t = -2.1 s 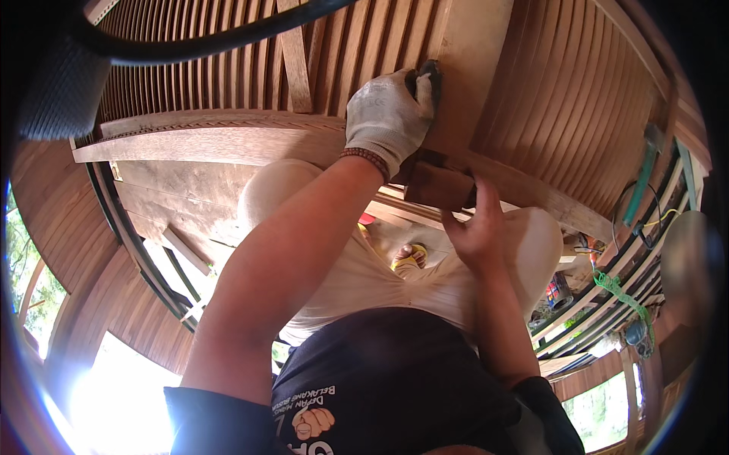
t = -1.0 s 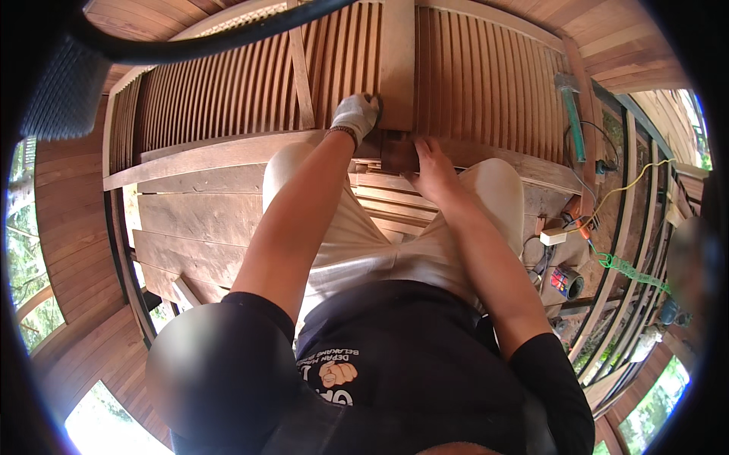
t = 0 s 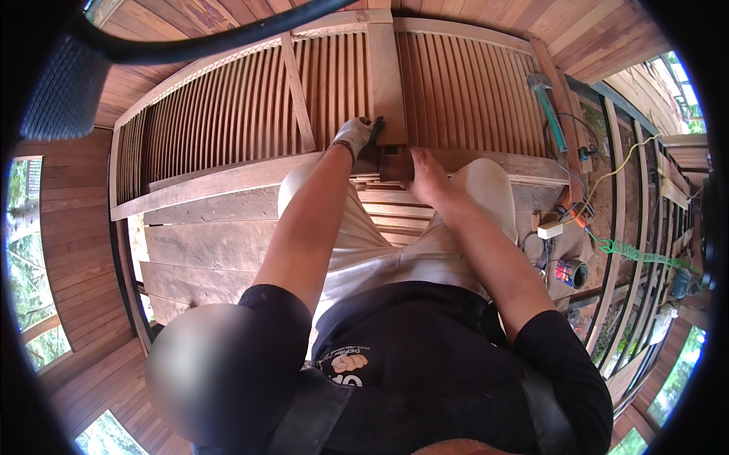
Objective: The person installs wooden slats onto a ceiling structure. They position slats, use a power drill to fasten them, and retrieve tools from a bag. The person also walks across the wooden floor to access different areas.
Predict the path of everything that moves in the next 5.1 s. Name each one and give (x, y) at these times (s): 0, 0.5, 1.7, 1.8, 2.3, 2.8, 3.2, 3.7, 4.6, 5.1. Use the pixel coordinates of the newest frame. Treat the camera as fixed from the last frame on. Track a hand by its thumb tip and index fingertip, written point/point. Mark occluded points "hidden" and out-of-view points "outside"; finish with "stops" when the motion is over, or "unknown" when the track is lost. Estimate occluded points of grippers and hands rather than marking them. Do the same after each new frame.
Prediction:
wide wooden plank: (385, 82) (412, 89) (417, 95) (422, 97) (419, 95) (420, 97) (419, 89) stops
small dark wooden block: (395, 166) (417, 169) (417, 173) (420, 175) (420, 169) (419, 160) (416, 161) (412, 161) (420, 166) (422, 163)
left hand: (376, 122)/(370, 125) (397, 125)/(392, 131) (403, 141)/(395, 143) (405, 143)/(398, 143) (407, 144)/(400, 144) (409, 138)/(401, 138) (408, 169)/(395, 145) (405, 180)/(398, 149) (404, 183)/(400, 149) unknown
right hand: (403, 183)/(410, 151) (425, 185)/(432, 156) (428, 198)/(438, 186) (430, 202)/(441, 189) (424, 202)/(444, 169) (420, 189)/(447, 154) (425, 183)/(422, 147) (425, 177)/(417, 147) (426, 183)/(439, 150) (426, 180)/(443, 151)

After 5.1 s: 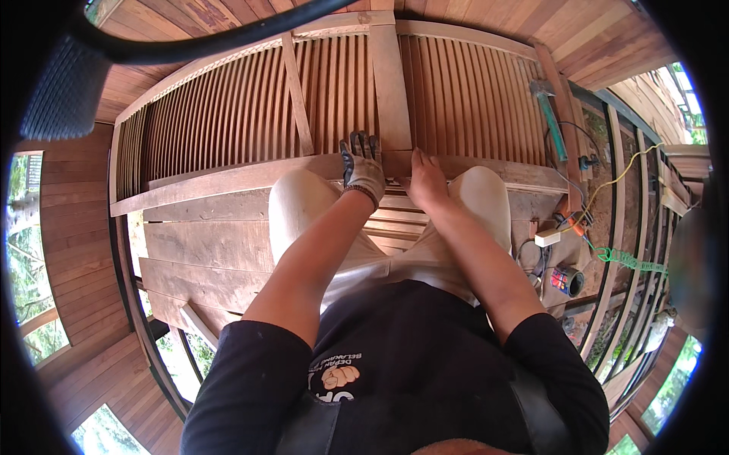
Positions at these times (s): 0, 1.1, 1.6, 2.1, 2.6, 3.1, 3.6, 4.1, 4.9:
wide wooden plank: (390, 85) (388, 73) (394, 82) (394, 82) (395, 74) (391, 73) (388, 73) (392, 75) (432, 91)
right hand: (402, 179)/(418, 148) (380, 100)/(405, 86) (395, 124)/(408, 114) (399, 226)/(407, 210) (371, 117)/(403, 98) (384, 113)/(412, 97) (376, 111)/(412, 93) (380, 114)/(414, 95) (468, 107)/(477, 100)

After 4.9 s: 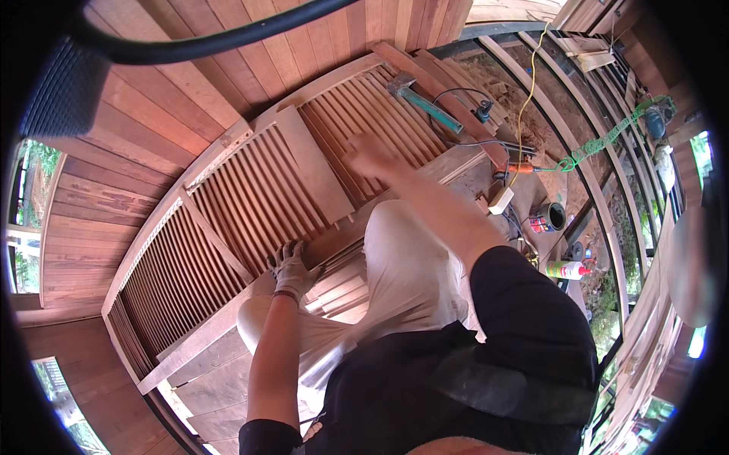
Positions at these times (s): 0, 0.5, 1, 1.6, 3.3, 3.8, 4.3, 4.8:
left hand: (322, 268)/(301, 240) (318, 273)/(299, 244) (312, 267)/(299, 236) outside/(423, 437) (551, 79)/(542, 83) (530, 76)/(518, 82) outside outside
right hand: (347, 156)/(354, 142) (482, 119)/(487, 114) (420, 344)/(437, 296) (529, 440)/(527, 433) (654, 240)/(649, 244) (642, 194)/(641, 198) (633, 81)/(632, 83) (580, 41)/(578, 43)

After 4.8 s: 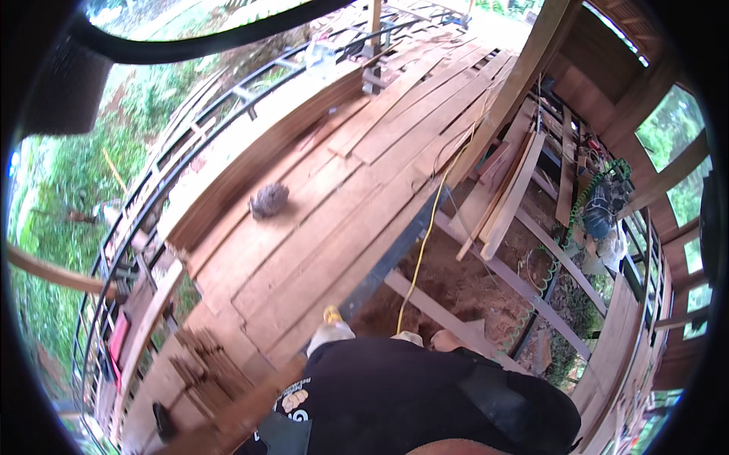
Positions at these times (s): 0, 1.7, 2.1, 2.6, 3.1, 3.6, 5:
left hand: (297, 380)/(297, 380) (391, 78)/(388, 80) (406, 54)/(402, 58) (449, 37)/(447, 40) (447, 37)/(442, 39) (467, 18)/(466, 19) (471, 23)/(471, 25)
right hand: (437, 333)/(435, 333) (463, 97)/(463, 101) (479, 63)/(478, 64) (490, 63)/(490, 66) (496, 43)/(495, 43) (502, 43)/(502, 44) (501, 21)/(501, 22)

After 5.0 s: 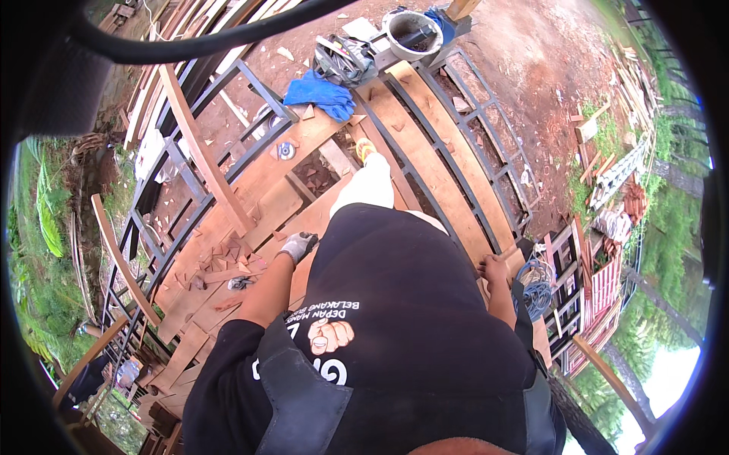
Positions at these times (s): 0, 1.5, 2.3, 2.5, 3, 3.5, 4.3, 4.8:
pink electrode box and yellow spirit level: hidden (349, 54) (344, 52) (350, 54) (327, 88) (307, 67) (321, 102) (321, 102)
left hand: (315, 239)/(313, 241) (264, 95)/(248, 103) stops
right hand: (485, 256)/(481, 257) (371, 53)/(376, 50) (345, 53)/(350, 46) (344, 56)/(350, 49) (337, 89)/(328, 83) (322, 71)/(314, 64) (326, 92)/(326, 86) (335, 76)/(336, 76)

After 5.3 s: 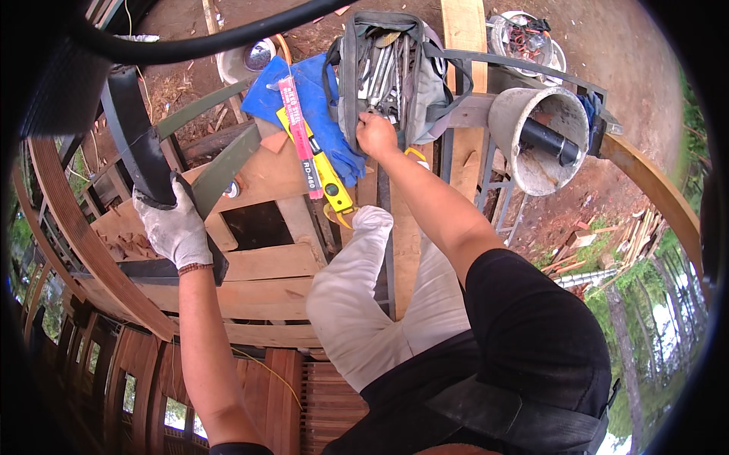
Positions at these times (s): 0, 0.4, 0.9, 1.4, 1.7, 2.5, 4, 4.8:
grey tool bag: (390, 80) (390, 78) (393, 76) (399, 77) (397, 79) (383, 81) (384, 107) hidden
left hand: (174, 177)/(140, 184) (173, 178)/(139, 186) (174, 178)/(139, 184) (177, 177)/(142, 184) (178, 177)/(142, 183) (176, 177)/(141, 185) (193, 158)/(146, 169) (379, 382)/(384, 377)
right hand: (358, 122)/(363, 114) (368, 123)/(378, 120) (388, 125)/(392, 102) (405, 129)/(414, 120) (423, 137)/(430, 128) (394, 132)/(398, 121) (434, 247)/(436, 241) (287, 275)/(291, 260)

